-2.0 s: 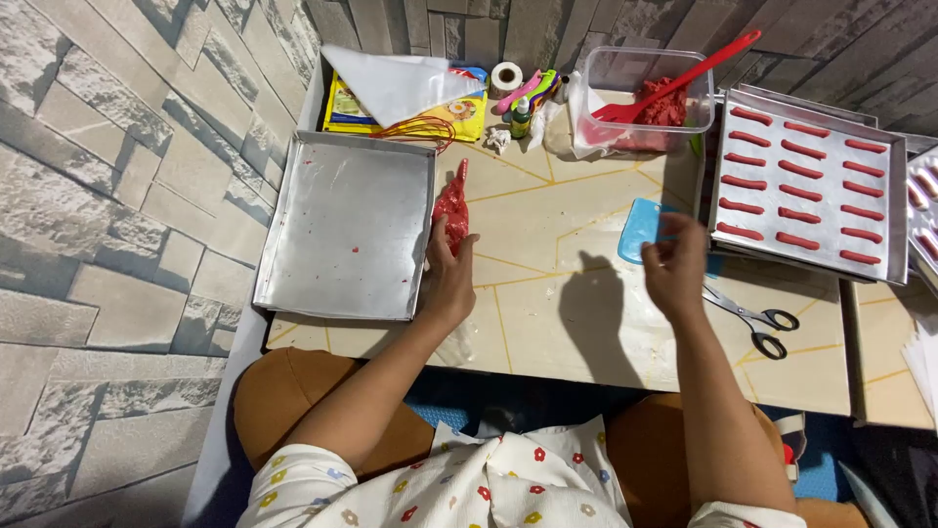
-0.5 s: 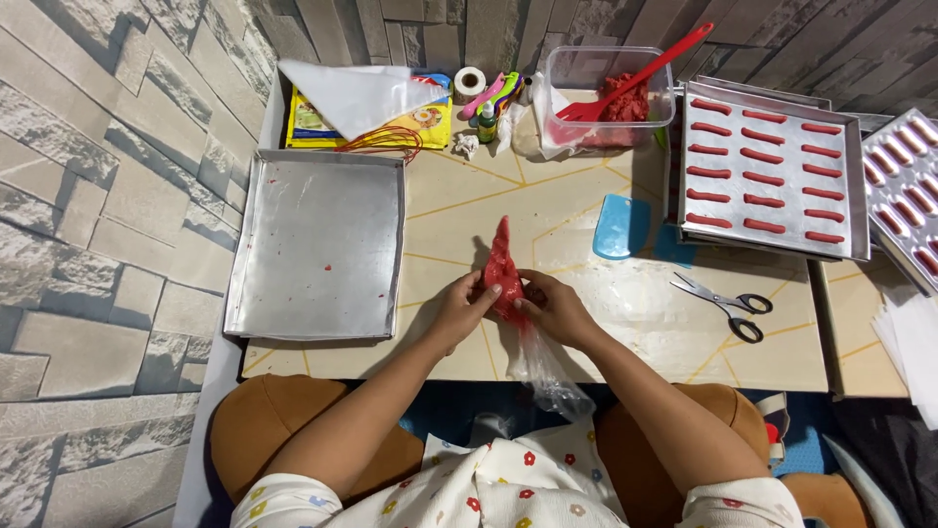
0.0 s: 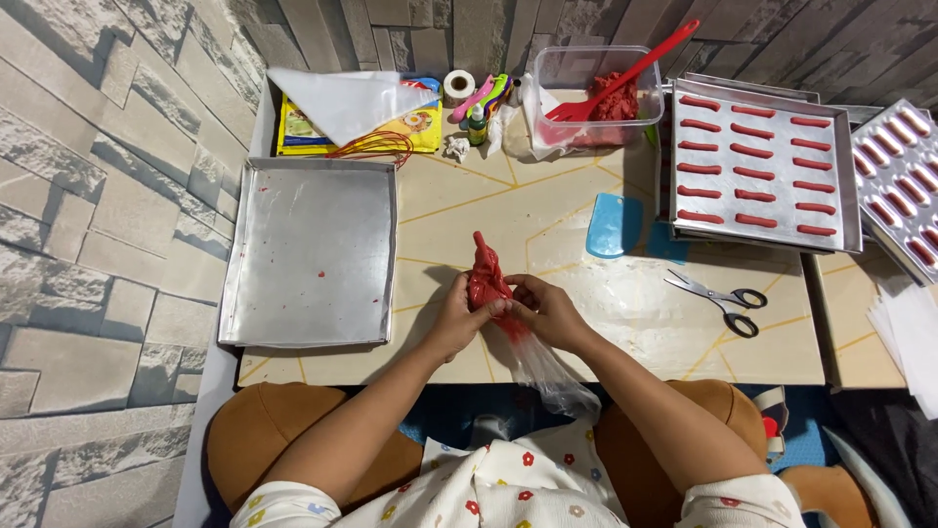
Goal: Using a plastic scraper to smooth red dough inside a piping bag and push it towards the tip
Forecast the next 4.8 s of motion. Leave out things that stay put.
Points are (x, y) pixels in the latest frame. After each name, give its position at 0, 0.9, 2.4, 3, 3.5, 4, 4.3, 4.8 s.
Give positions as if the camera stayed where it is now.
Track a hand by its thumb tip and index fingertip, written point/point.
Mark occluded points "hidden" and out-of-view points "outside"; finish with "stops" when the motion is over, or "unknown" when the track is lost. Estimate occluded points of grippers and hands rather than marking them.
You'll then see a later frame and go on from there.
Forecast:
piping bag of red dough: (491, 293) (506, 303) (512, 325) (510, 328) (511, 328) (514, 329) (525, 326) (501, 287)
left hand: (506, 301)/(488, 275) (516, 317)/(506, 299) (514, 309)/(512, 313) (505, 303)/(501, 306) (506, 296)/(503, 293) (510, 300)/(504, 299) (528, 319)/(517, 308) (502, 288)/(497, 271)
right hand: (503, 305)/(500, 282) (498, 303)/(500, 293) (501, 294)/(506, 289) (500, 291)/(503, 284) (505, 285)/(505, 286) (507, 284)/(511, 283) (521, 271)/(521, 270) (490, 305)/(491, 292)

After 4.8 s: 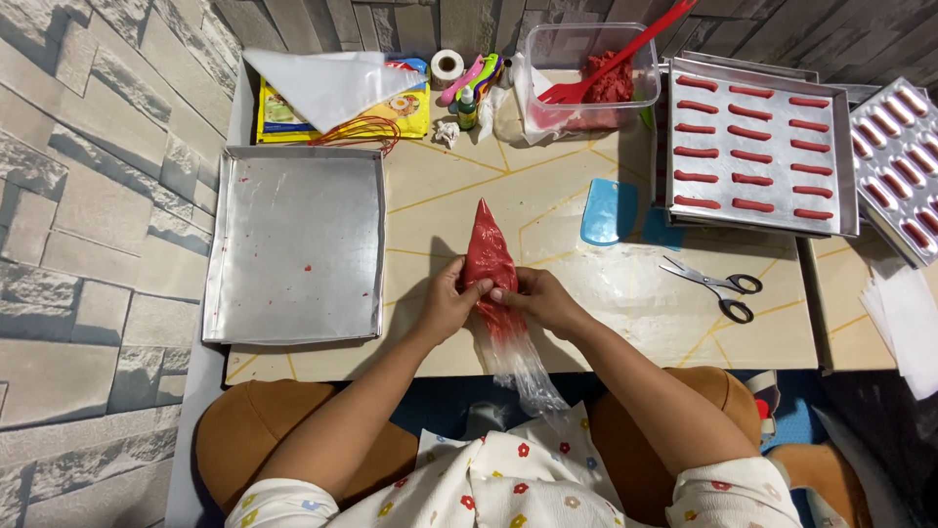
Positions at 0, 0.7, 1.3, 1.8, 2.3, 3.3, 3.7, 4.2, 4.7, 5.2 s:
piping bag of red dough: (494, 279) (494, 287) (493, 282) (498, 279) (501, 274) (496, 249) stops
blue plastic scraper: (608, 211) (608, 211) (608, 211) (608, 211) (608, 211) (608, 211) (608, 211) (605, 208) (589, 213) (581, 218)
left hand: (495, 279)/(489, 261) (497, 285)/(488, 259) (491, 273)/(481, 248) (504, 301)/(473, 242) (508, 286)/(485, 245) (467, 272)/(465, 225) (506, 337)/(503, 293) (481, 307)/(486, 277) (472, 308)/(482, 286) (469, 302)/(475, 290)
right hand: (482, 298)/(484, 284) (489, 279)/(490, 281) (497, 279)/(495, 278) (507, 273)/(508, 269) (508, 263)/(510, 254) (551, 258)/(551, 237) (591, 250)/(601, 219) (583, 229)/(601, 203) (573, 240)/(605, 198) (584, 254)/(601, 190)

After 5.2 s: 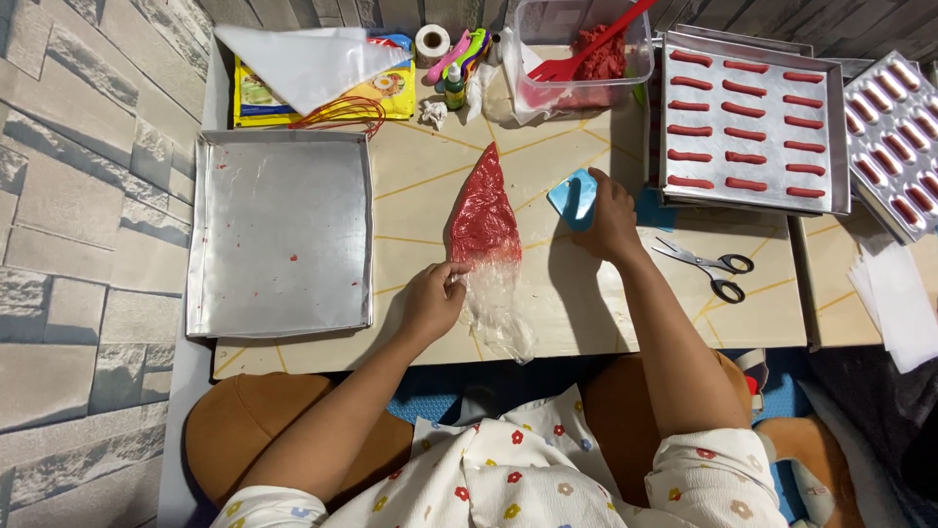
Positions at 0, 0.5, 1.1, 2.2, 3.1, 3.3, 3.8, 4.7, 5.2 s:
piping bag of red dough: (485, 236) (488, 238) (487, 237) (514, 239) (512, 225) stops
blue plastic scraper: (575, 199) (569, 204) (569, 207) (554, 210) (505, 249) (506, 248) (488, 263) (475, 263) (465, 283)
left hand: (461, 287)/(467, 274) (470, 290)/(474, 275) (463, 282)/(463, 255) (477, 290)/(483, 274) (487, 308)/(495, 296) (474, 306)/(481, 288) (492, 334)/(482, 314) (502, 348)/(485, 317) (492, 349)/(471, 340)
right hand: (577, 235)/(594, 170) (561, 234)/(593, 175) (558, 231)/(602, 172) (555, 225)/(561, 212) (519, 257)/(510, 250) (522, 255)/(516, 246) (502, 265)/(497, 263) (503, 270)/(488, 249) (492, 286)/(482, 280)

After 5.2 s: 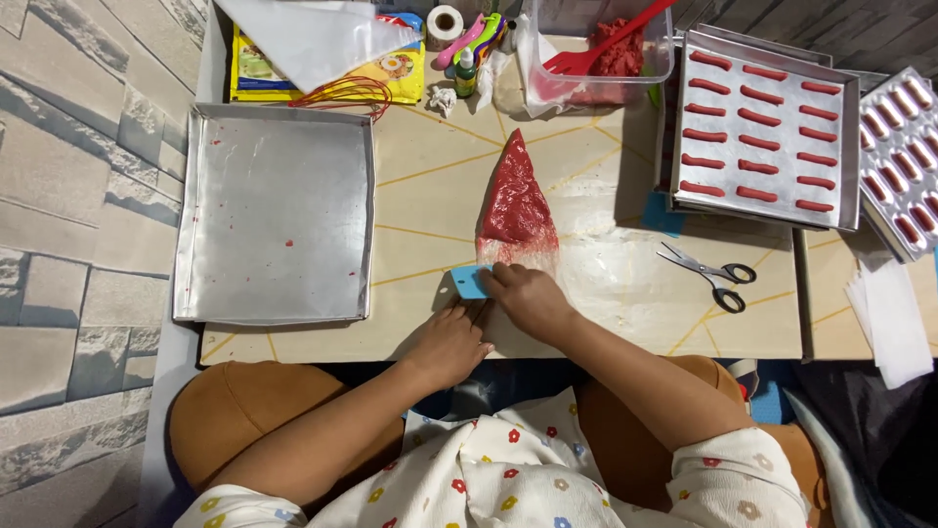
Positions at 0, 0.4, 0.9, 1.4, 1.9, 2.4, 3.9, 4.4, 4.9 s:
piping bag of red dough: (516, 221) (517, 219) (508, 223) (511, 222) (510, 217) (507, 216) (512, 211) (512, 203) (502, 186)
blue plastic scraper: (473, 282) (465, 256) (492, 254) (484, 264) (475, 282) (484, 244) (471, 247) (467, 231) (488, 206)
left hand: (493, 348)/(472, 337) (500, 339)/(487, 313) (495, 331)/(478, 301) (510, 348)/(492, 324) (505, 350)/(477, 346) (512, 353)/(499, 316) (469, 288)/(463, 294) (470, 289)/(467, 296) (434, 280)/(440, 281)
right hand: (497, 284)/(487, 277) (490, 262)/(476, 244) (517, 260)/(506, 253) (505, 267)/(497, 262) (498, 285)/(488, 278) (507, 249)/(499, 242) (498, 256)/(488, 251) (496, 238)/(487, 239) (502, 223)/(503, 209)

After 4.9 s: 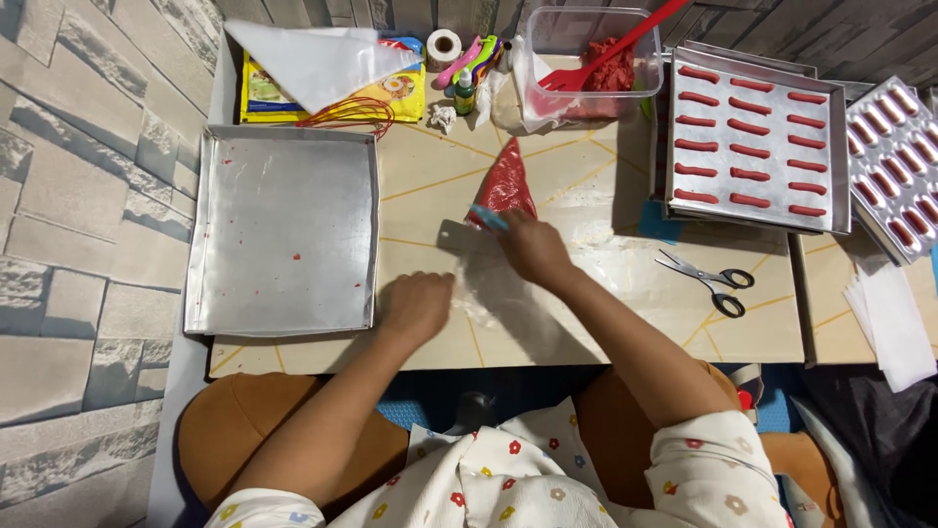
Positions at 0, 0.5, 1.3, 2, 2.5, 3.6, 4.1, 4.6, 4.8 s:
piping bag of red dough: (503, 199) (494, 223) (494, 224) (498, 229) (496, 232) (493, 224) (490, 225) (477, 223) (476, 224)
blue plastic scraper: (490, 219) (514, 237) (513, 242) (481, 269) (479, 270) (501, 273) (485, 272) (499, 246) (534, 239)
left hand: (438, 291)/(444, 293) (453, 287)/(431, 262) (482, 324)/(495, 302) (485, 319)/(501, 324) (499, 325)/(508, 336) (496, 320)/(498, 327) (499, 324)/(499, 331) (494, 327)/(495, 336) (490, 330)/(498, 325)
right hand: (503, 235)/(504, 221) (526, 250)/(523, 241) (524, 252)/(524, 244) (509, 274)/(501, 276) (506, 269)/(499, 275) (527, 279)/(515, 265) (512, 277)/(504, 275) (528, 250)/(520, 243) (532, 241)/(534, 238)

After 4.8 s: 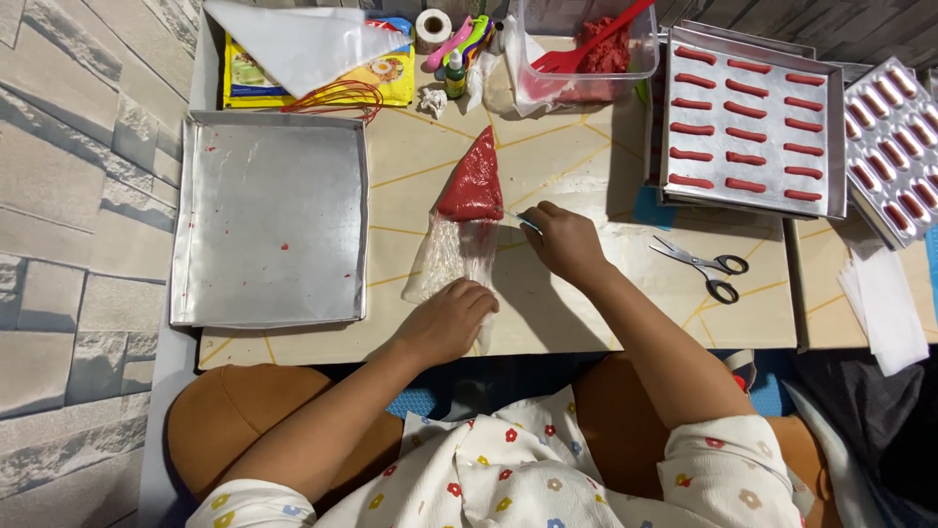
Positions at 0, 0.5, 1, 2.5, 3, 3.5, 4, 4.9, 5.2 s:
blue plastic scraper: (528, 224) (469, 265) (470, 249) (489, 232) (518, 218) (453, 255) (446, 260) (482, 201) (489, 202)
left hand: (484, 317)/(492, 312) (500, 324)/(494, 327) (498, 330)/(492, 344) (493, 327)/(502, 324) (459, 265)/(426, 274) (462, 301)/(453, 303) (461, 304)/(453, 314) (424, 282)/(427, 275) (480, 318)/(455, 247)
right hand: (526, 227)/(528, 223) (495, 264)/(488, 266) (494, 251)/(489, 255) (516, 228)/(507, 227) (519, 223)/(517, 212) (473, 255)/(467, 249) (474, 266)/(460, 257) (492, 217)/(494, 210) (502, 218)/(498, 202)

